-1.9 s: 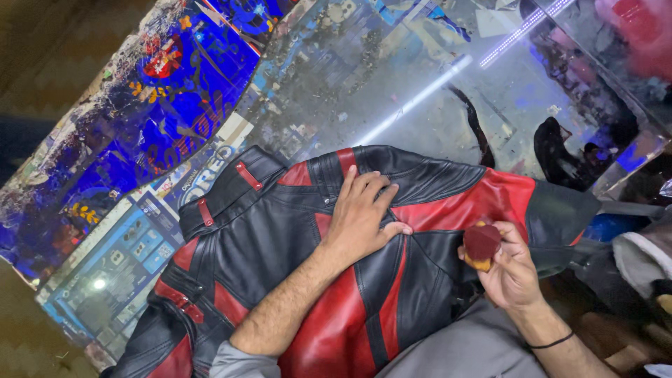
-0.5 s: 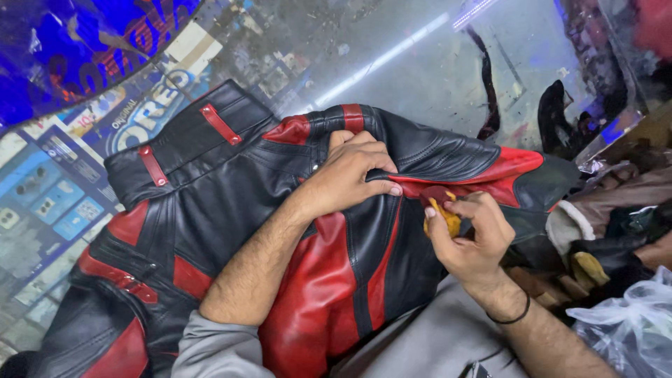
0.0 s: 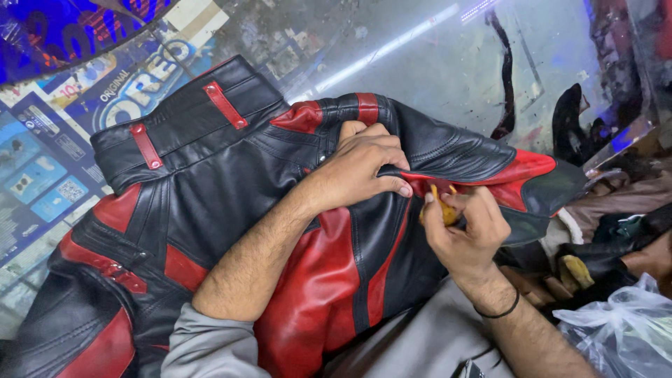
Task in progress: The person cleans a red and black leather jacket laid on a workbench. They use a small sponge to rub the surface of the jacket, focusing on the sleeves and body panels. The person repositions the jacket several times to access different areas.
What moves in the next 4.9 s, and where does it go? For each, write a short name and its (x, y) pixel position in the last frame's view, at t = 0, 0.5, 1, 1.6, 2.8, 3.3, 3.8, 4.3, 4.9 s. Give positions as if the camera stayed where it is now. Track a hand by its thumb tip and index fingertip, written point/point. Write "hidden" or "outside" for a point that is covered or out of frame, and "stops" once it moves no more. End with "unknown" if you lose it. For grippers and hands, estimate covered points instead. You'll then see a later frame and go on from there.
red and black leather jacket: (273, 242) (268, 245) (263, 247) (261, 246) (272, 244) (275, 243) (293, 230) (307, 238) (322, 235)
small red-stained yellow sponge: (443, 207) (449, 212) (422, 208) (419, 205) (439, 216) (475, 215) (522, 215) (508, 217) (509, 218)
left hand: (412, 198)/(404, 177) (405, 198)/(404, 174) (400, 193)/(403, 175) (404, 194)/(403, 176) (404, 195)/(403, 175) (404, 195)/(407, 171) (401, 189)/(411, 128) (426, 143)/(471, 122) (422, 156)/(476, 110)
right hand: (438, 195)/(454, 202) (443, 197)/(460, 207) (422, 195)/(439, 204) (418, 194)/(435, 202) (434, 204)/(450, 211) (473, 201)/(490, 208) (537, 213)/(539, 205) (515, 218)/(524, 205) (515, 222)/(522, 210)

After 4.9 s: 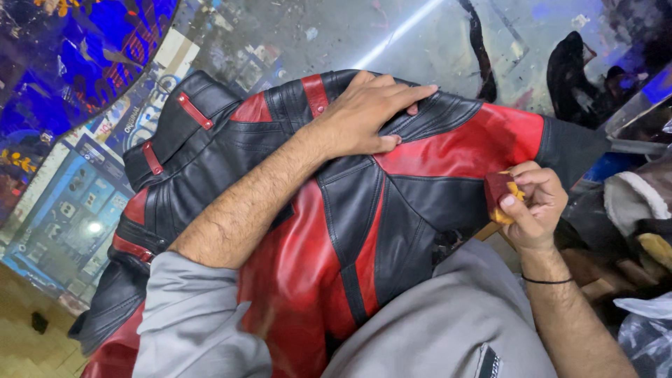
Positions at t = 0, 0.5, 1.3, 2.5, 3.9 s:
red and black leather jacket: (294, 226) (296, 224) (293, 221) (265, 230) (261, 229)
small red-stained yellow sponge: (502, 196) (501, 197) (503, 195) (478, 195) (395, 169)
left hand: (390, 142)/(432, 88) (409, 132)/(441, 75) (401, 108)/(431, 61) (356, 176)/(364, 133) (358, 175)/(358, 141)
right hand: (507, 199)/(518, 186) (505, 199)/(516, 184) (508, 197)/(519, 182) (477, 194)/(497, 184) (382, 163)/(390, 154)

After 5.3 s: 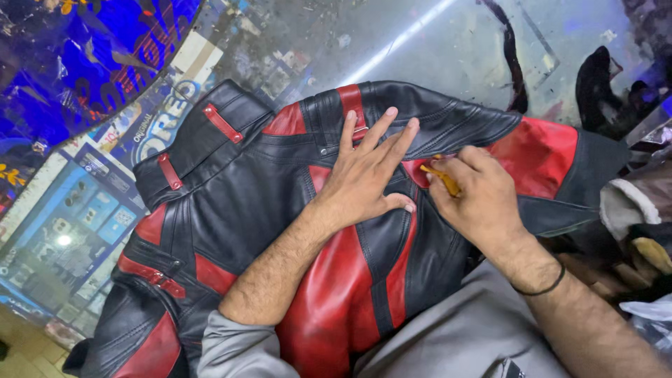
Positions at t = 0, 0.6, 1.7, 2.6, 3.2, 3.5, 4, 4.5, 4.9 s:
red and black leather jacket: (299, 242) (309, 234) (316, 225) (307, 225) stops
small red-stained yellow sponge: (441, 176) (502, 180) (454, 170) (445, 173) (465, 176) (468, 176) (473, 171) (482, 166) (475, 175)
left hand: (411, 214)/(412, 122) (459, 142)/(459, 98) (478, 115)/(462, 96) stops
right hand: (431, 179)/(435, 163) (489, 184)/(505, 166) (451, 163)/(460, 159) (437, 169)/(447, 164) (448, 176)/(454, 167) (447, 176)/(452, 167) (463, 165)/(474, 160) (466, 161)/(478, 155) (463, 174)/(472, 166)

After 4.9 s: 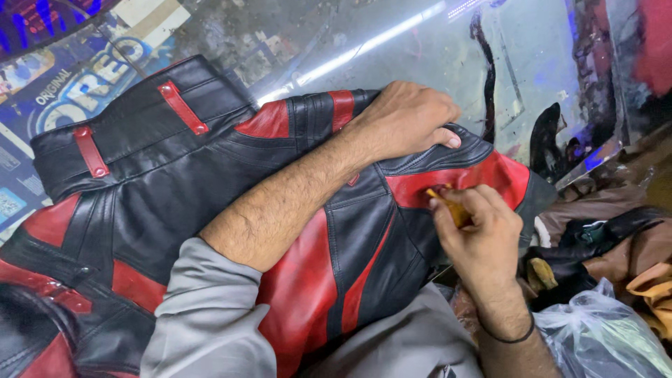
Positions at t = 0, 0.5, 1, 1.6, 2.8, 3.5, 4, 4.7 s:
red and black leather jacket: (262, 236) (266, 238) (268, 236) (282, 243) (260, 257) stops
small red-stained yellow sponge: (448, 205) (452, 200) (452, 194) (483, 242) (517, 248) (557, 123) (558, 126) (565, 122)
left hand: (457, 148)/(443, 125) (458, 147)/(442, 125) (457, 148)/(443, 125) (460, 138)/(464, 116) (391, 177)/(405, 158) (416, 180)/(413, 156) (409, 127)/(401, 125) (206, 289)/(179, 291)
right hand: (437, 202)/(447, 195) (434, 197)/(444, 188) (436, 188)/(448, 183) (497, 244)/(499, 228) (531, 250)/(527, 232) (575, 131)/(573, 121) (581, 124)/(571, 118) (590, 127)/(578, 117)

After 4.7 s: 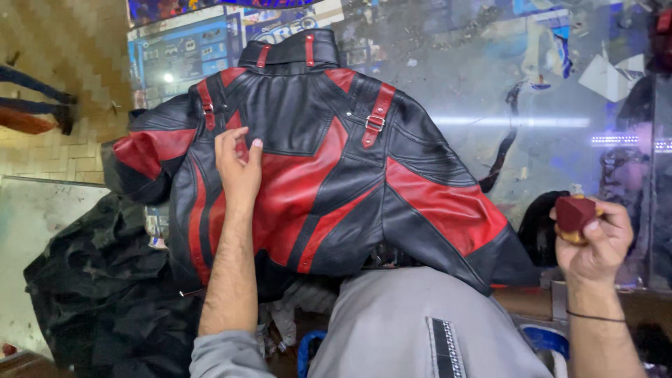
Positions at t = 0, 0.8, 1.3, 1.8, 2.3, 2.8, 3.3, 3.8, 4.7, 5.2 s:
red and black leather jacket: (294, 168) (320, 168) (333, 163) (303, 168) (262, 98) (266, 89) (263, 88) (301, 56) (306, 73) (330, 103)
small red-stained yellow sponge: (574, 217) hidden hidden hidden (482, 263) (418, 284) (411, 279) (418, 272) (492, 160) (433, 117)
left hand: (257, 143)/(246, 131) (203, 175)/(178, 182) (149, 174)/(176, 174) (183, 138)/(170, 144) outside outside (351, 63)/(370, 36) outside (370, 222)/(346, 201) (451, 234)/(434, 195)

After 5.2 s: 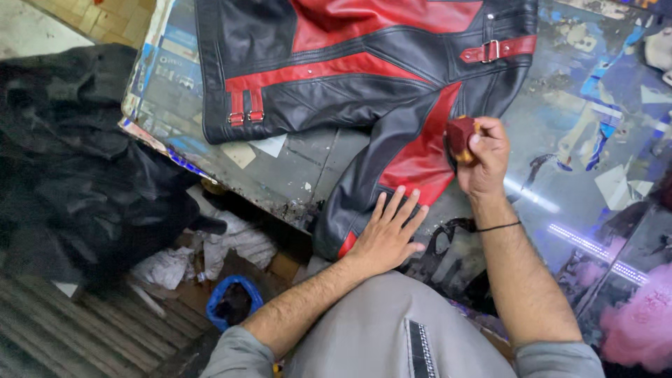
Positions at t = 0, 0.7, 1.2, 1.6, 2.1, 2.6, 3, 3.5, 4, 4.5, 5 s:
red and black leather jacket: (368, 73) (368, 92) (359, 91) (358, 87) (354, 90) (338, 78) (339, 61) (340, 54) (341, 60) (343, 76) (343, 71)
small red-stained yellow sponge: (461, 139) (477, 193) (430, 185) (459, 187) (425, 177) (437, 174) (421, 167) (429, 165) (439, 188) (413, 177) (415, 182)
left hand: (420, 248)/(424, 208) (420, 251)/(421, 217) (422, 250)/(422, 217) (412, 210)/(412, 186) (408, 216)/(391, 166) (407, 200)/(406, 158) (399, 204)/(396, 147) (398, 206)/(395, 149) (400, 205)/(397, 154) (395, 215)/(386, 158) (396, 212)/(384, 150)
right hand: (479, 135)/(479, 121) (478, 201)/(489, 182) (435, 190)/(433, 182) (454, 188)/(458, 179) (426, 182)/(427, 175) (431, 176)/(437, 165) (417, 169)/(425, 154) (423, 167)/(430, 155) (434, 190)/(445, 178) (415, 189)/(412, 174) (421, 189)/(419, 177)

